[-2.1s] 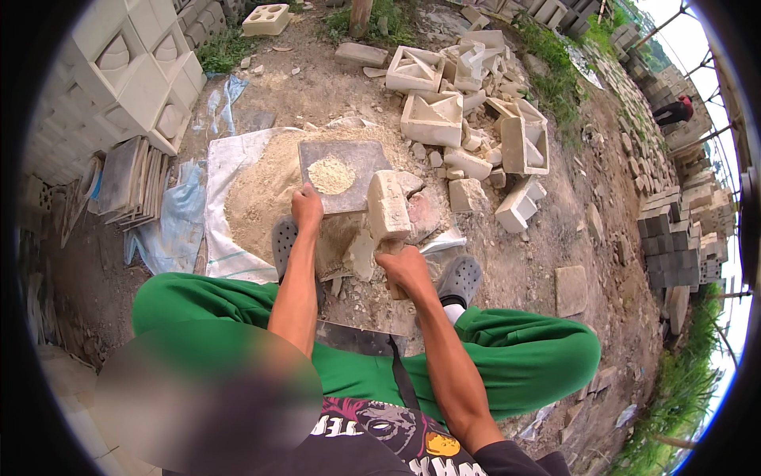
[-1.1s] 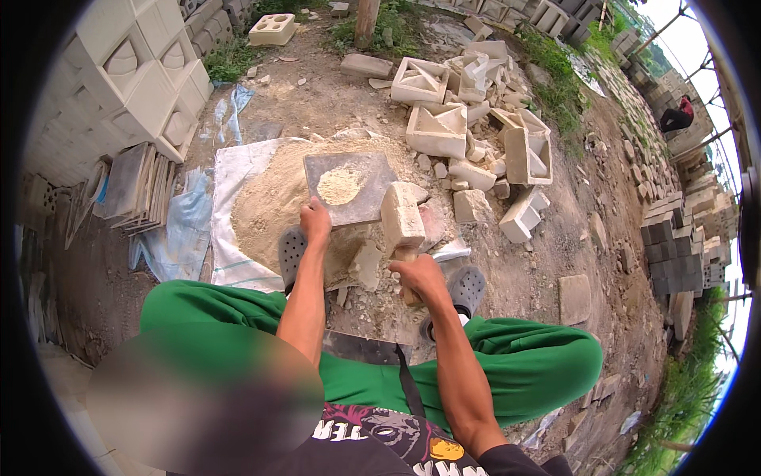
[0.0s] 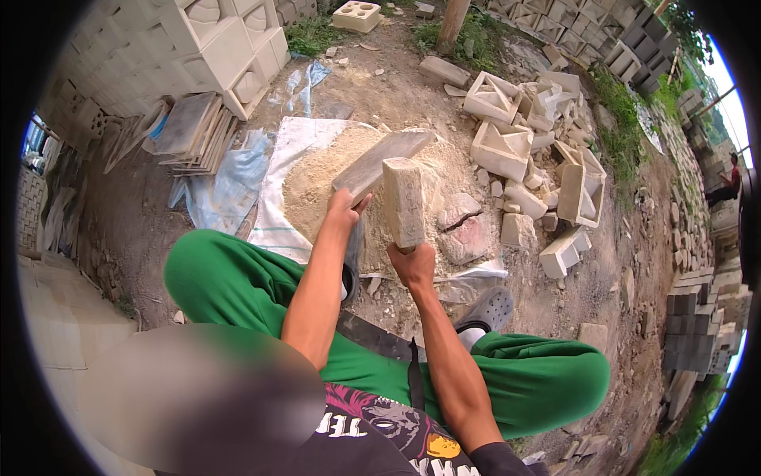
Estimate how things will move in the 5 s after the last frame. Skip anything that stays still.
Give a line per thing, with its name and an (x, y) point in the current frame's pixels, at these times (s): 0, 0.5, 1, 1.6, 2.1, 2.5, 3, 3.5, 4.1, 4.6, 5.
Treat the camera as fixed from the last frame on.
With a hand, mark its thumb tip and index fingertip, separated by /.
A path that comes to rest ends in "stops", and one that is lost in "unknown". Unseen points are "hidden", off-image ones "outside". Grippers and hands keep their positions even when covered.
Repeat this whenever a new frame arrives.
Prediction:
gray square plate: (378, 164) (447, 180) (481, 217) stops
small cream stone chunk: hidden hidden (410, 220) (408, 224) (446, 222) (445, 224) (444, 223) (448, 224) stops
left hand: (345, 187)/(349, 185) (407, 191)/(396, 185) (443, 230)/(432, 215) (410, 232)/(408, 216) (445, 229)/(444, 211) (448, 230)/(446, 217) (444, 232)/(441, 220) (447, 226)/(443, 219) stops
right hand: (390, 245)/(399, 242) (449, 260)/(456, 264) (462, 279)/(461, 285) (446, 280)/(450, 287) (444, 280)/(447, 287) (442, 279)/(447, 285) (443, 278)/(447, 284) (443, 278)/(445, 284) (452, 248)/(455, 257) (457, 252)/(459, 260) (466, 239)/(470, 246)

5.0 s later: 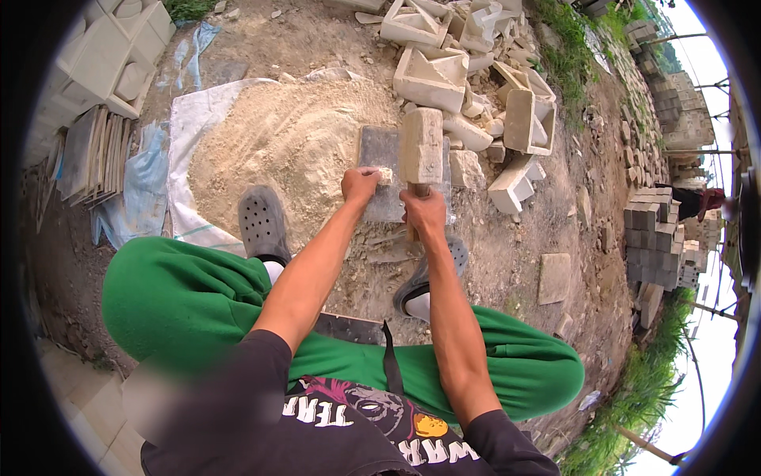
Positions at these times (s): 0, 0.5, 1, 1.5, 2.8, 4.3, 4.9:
left hand: (380, 174)/(377, 173) (377, 175)/(375, 173) (379, 172)/(380, 158) (376, 185)/(380, 164) (377, 178)/(381, 170) (383, 186)/(382, 181) (389, 182)/(393, 168)
right hand: (404, 194)/(409, 199) (388, 208)/(391, 213) (412, 192)/(415, 201) (397, 217)/(404, 225) (394, 212)/(398, 222) (390, 209)/(401, 214) (404, 214)/(408, 220)

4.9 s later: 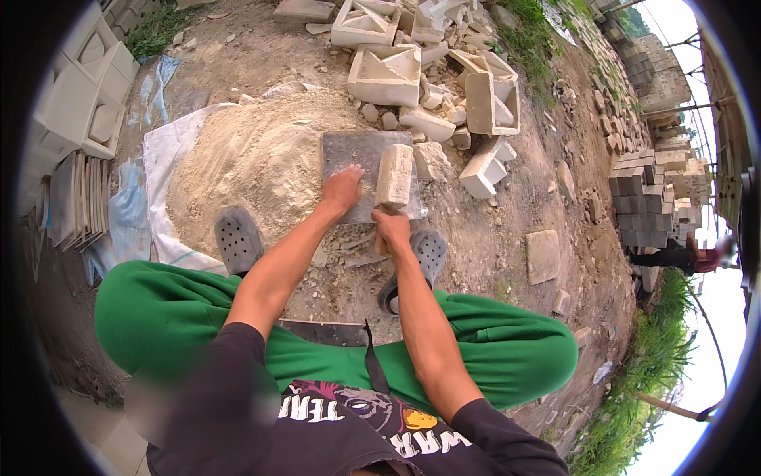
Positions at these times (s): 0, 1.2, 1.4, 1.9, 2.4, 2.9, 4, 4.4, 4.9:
left hand: (354, 184)/(357, 169) (345, 195)/(343, 183) (345, 193)/(343, 183) (345, 192)/(341, 183) (344, 192)/(340, 181) (345, 190)/(341, 178) (336, 196)/(332, 182) stops
right hand: (373, 213)/(379, 219) (365, 208)/(372, 212) (359, 204)/(365, 210) (360, 212)/(367, 218) (360, 210)/(370, 214) (361, 207)/(369, 212) (361, 211)/(368, 215) (361, 211)/(372, 215) (359, 206)/(368, 208)

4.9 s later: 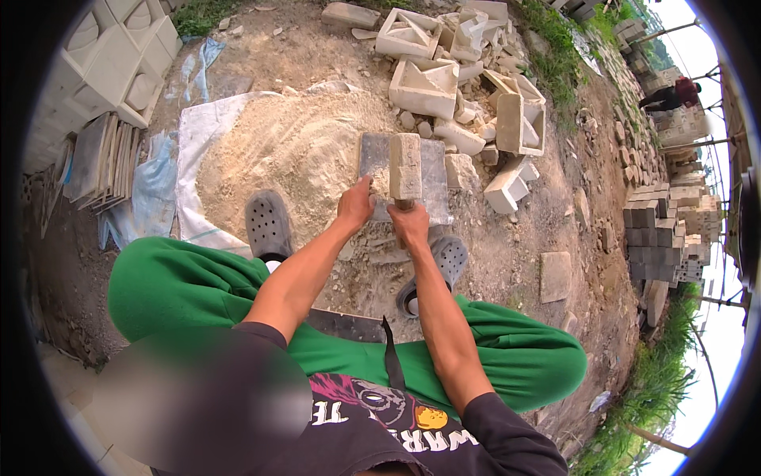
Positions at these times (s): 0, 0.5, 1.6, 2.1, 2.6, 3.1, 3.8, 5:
left hand: (373, 197)/(369, 182) (373, 197)/(372, 182) (372, 195)/(368, 181) (360, 169)/(352, 156) (369, 186)/(363, 174) (371, 187)/(368, 175) (369, 189)/(364, 181) (381, 178)/(376, 170)
right hand: (392, 207)/(399, 211) (388, 215)/(397, 222) (388, 220)/(397, 226) (414, 219)/(425, 229) (393, 214)/(401, 223) (412, 222)/(416, 233) (385, 214)/(396, 216) (394, 221)/(402, 226)

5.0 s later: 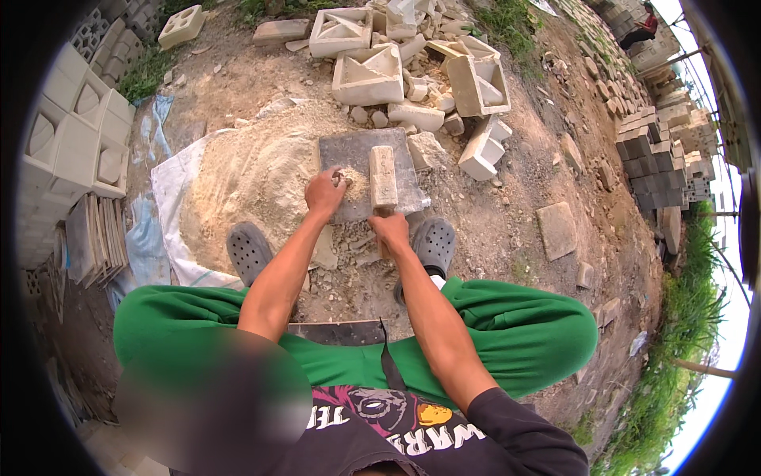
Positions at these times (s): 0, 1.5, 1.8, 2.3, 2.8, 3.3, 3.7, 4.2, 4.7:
left hand: (346, 180)/(339, 173) (342, 186)/(341, 183) (341, 185)/(338, 181) (336, 187)/(339, 182) (338, 186)/(342, 180) (339, 185)/(340, 181) (340, 186)/(342, 178) (335, 185)/(333, 177) (324, 182)/(319, 175)
right hand: (371, 218)/(383, 221) (358, 191)/(364, 203) (358, 199)/(367, 203) (362, 201)/(368, 207) (362, 202)/(372, 207) (360, 204)/(370, 206) (366, 216)/(378, 218) (368, 216)/(376, 221) (360, 218)/(370, 222)

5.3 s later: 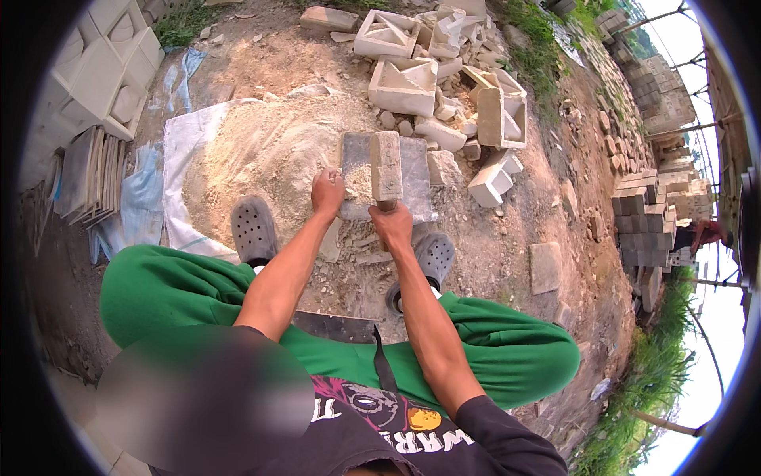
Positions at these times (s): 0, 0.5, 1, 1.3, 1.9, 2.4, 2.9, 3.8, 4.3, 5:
left hand: (340, 176)/(335, 171) (357, 201)/(353, 188) (355, 200)/(356, 196) stops
right hand: (373, 210)/(381, 210) (376, 210)/(382, 212) (376, 205)/(385, 210) (371, 215)/(379, 221) (376, 205)/(387, 210) (382, 200)/(388, 203) (388, 200)/(393, 205) (375, 207)/(381, 212) (373, 207)/(384, 209) (371, 217)/(381, 216)

